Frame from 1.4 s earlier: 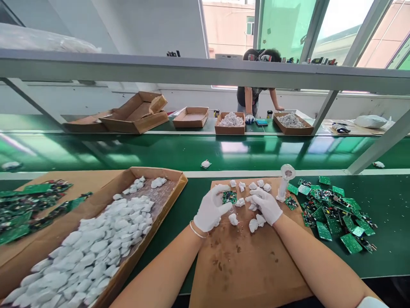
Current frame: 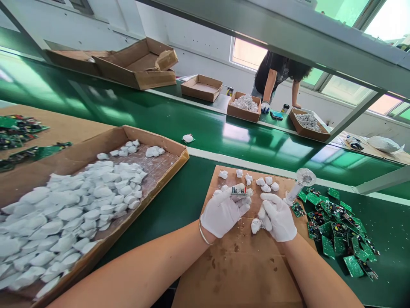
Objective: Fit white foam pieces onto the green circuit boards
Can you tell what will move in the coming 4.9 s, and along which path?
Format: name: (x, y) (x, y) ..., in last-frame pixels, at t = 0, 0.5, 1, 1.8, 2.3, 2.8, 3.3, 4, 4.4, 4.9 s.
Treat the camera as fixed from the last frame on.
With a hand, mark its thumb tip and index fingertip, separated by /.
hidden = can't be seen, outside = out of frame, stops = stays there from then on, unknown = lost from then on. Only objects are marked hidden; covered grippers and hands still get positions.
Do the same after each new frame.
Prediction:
green circuit board: (238, 192) (244, 206) (244, 208) (248, 210) (253, 220) (251, 224) (245, 227) (248, 225) stops
white foam piece: (263, 214) (260, 207) (259, 205) (260, 213) (259, 218) (258, 224) hidden hidden hidden (257, 226)
left hand: (231, 187)/(243, 189) (249, 212)/(246, 187) (247, 213)/(249, 194) (250, 216)/(251, 198) (253, 224)/(260, 206) (253, 230)/(259, 209) (258, 234)/(263, 216) (258, 235)/(260, 210) (259, 232)/(259, 209) (253, 234)/(257, 209)
right hand: (263, 200)/(261, 198) (269, 195)/(265, 193) (263, 205)/(258, 193) (261, 209)/(258, 208) (259, 212)/(255, 205) (254, 220)/(251, 213) (250, 228)/(256, 208) (255, 214)/(250, 213) (260, 208)/(250, 210) (260, 207)/(254, 210)

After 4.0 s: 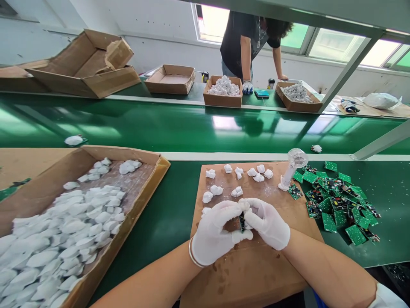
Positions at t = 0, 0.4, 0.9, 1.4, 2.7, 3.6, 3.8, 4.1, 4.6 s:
green circuit board: (242, 222) (241, 220) (243, 219) (243, 220) (236, 227) (240, 220) (243, 225) (241, 231) (240, 232)
white foam piece: hidden hidden (250, 223) (250, 225) (242, 222) hidden hidden hidden (244, 233)
left hand: (251, 233)/(246, 209) (251, 230)/(246, 207) (248, 230)/(247, 204) (250, 229)/(252, 201) (243, 226)/(248, 207) (247, 225)/(252, 221) (247, 227)/(251, 213) (249, 231)/(255, 226) (250, 241)/(257, 219)
right hand: (242, 213)/(241, 210) (248, 205)/(240, 208) (248, 203)/(244, 206) (245, 214)/(245, 208) (241, 223)/(241, 219) (241, 243)/(239, 226) (243, 245)/(245, 227) (242, 243)/(244, 236) (243, 234)/(244, 234)

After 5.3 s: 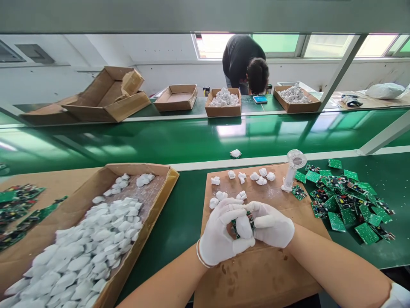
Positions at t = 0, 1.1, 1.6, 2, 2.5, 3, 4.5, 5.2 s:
white foam piece: (243, 226) (242, 222) (241, 222) (241, 228) (243, 227) (243, 225) (238, 233) hidden
left hand: (252, 232)/(249, 214) (245, 228)/(249, 211) (238, 225)/(248, 212) (252, 243)/(251, 214) (244, 230)/(250, 212) (250, 234)/(252, 211) (250, 221)/(250, 215) (249, 223)/(251, 215)
right hand: (253, 225)/(244, 218) (246, 237)/(256, 225) (243, 242)/(252, 228) (249, 238)/(248, 236) (252, 231)/(249, 237) (249, 233)/(251, 236) (242, 217)/(247, 228) (238, 233)/(241, 224)

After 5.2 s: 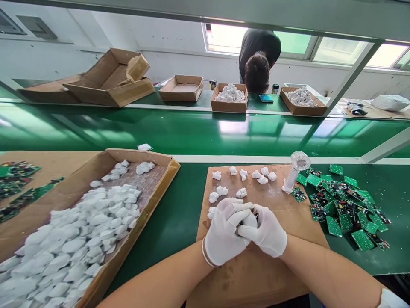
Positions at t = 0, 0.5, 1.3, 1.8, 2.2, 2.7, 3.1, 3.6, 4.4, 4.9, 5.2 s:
green circuit board: (247, 221) (249, 223) (247, 221) (246, 222) (244, 219) (245, 215) (243, 214) (243, 216) stops
white foam piece: (250, 221) (252, 222) (251, 220) (252, 224) (249, 217) (251, 214) (247, 215) (245, 218) (243, 218) (240, 214) (241, 215)
left hand: (249, 220)/(253, 213) (249, 222)/(255, 217) (249, 221)/(251, 215) (253, 219)/(255, 216) (249, 221)/(251, 211) (247, 228)/(251, 205) (245, 223)/(247, 208) (250, 226)/(245, 211) (251, 226)/(246, 209) (248, 219)/(247, 202) (242, 217)/(250, 203)
right hand: (238, 229)/(241, 221) (242, 226)/(241, 229) (239, 230)/(245, 226) (243, 214)/(247, 224) (244, 226)/(250, 223) (250, 210)/(252, 220) (247, 211)/(250, 222) (242, 214)/(248, 225) (251, 224)/(243, 219) (251, 221)/(240, 215) (243, 220)/(240, 213)

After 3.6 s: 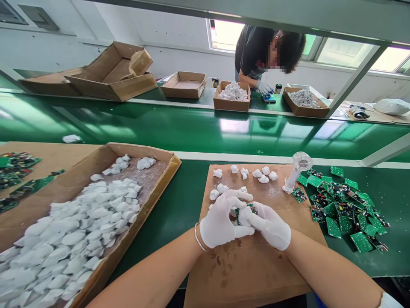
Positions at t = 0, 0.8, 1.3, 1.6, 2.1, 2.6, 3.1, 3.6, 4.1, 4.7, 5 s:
left hand: (250, 225)/(246, 210) (252, 225)/(248, 208) (249, 218)/(248, 200) (243, 216)/(251, 202) (248, 217)/(247, 197) (249, 220)/(258, 211) (251, 220)/(246, 195) (253, 228)/(250, 200) (252, 226)/(245, 192) (245, 222)/(248, 198) (251, 224)/(251, 199)
right hand: (243, 212)/(248, 224) (251, 222)/(244, 218) (252, 220)/(241, 213) (244, 218)/(241, 211) (250, 216)/(236, 204) unknown

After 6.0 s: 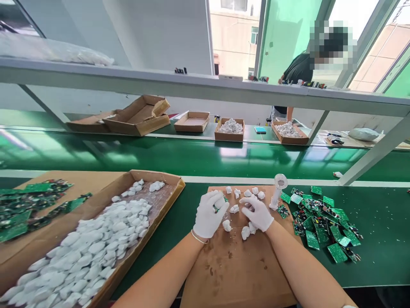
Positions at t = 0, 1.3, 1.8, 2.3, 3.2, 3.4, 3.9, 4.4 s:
green circuit board: (218, 205) (202, 171) stops
white foam piece: (219, 203) (201, 170) stops
bunch of green circuit boards: hidden hidden hidden (309, 201) (288, 219) (260, 240) stops
left hand: (223, 204)/(223, 196) (200, 194)/(198, 192) unknown
right hand: (243, 208)/(241, 203) (244, 216)/(249, 207) (321, 210)/(325, 197) (313, 206)/(316, 201) (293, 238)/(286, 211) (257, 262)/(254, 232) (296, 207)/(300, 194) (298, 211)/(297, 198)

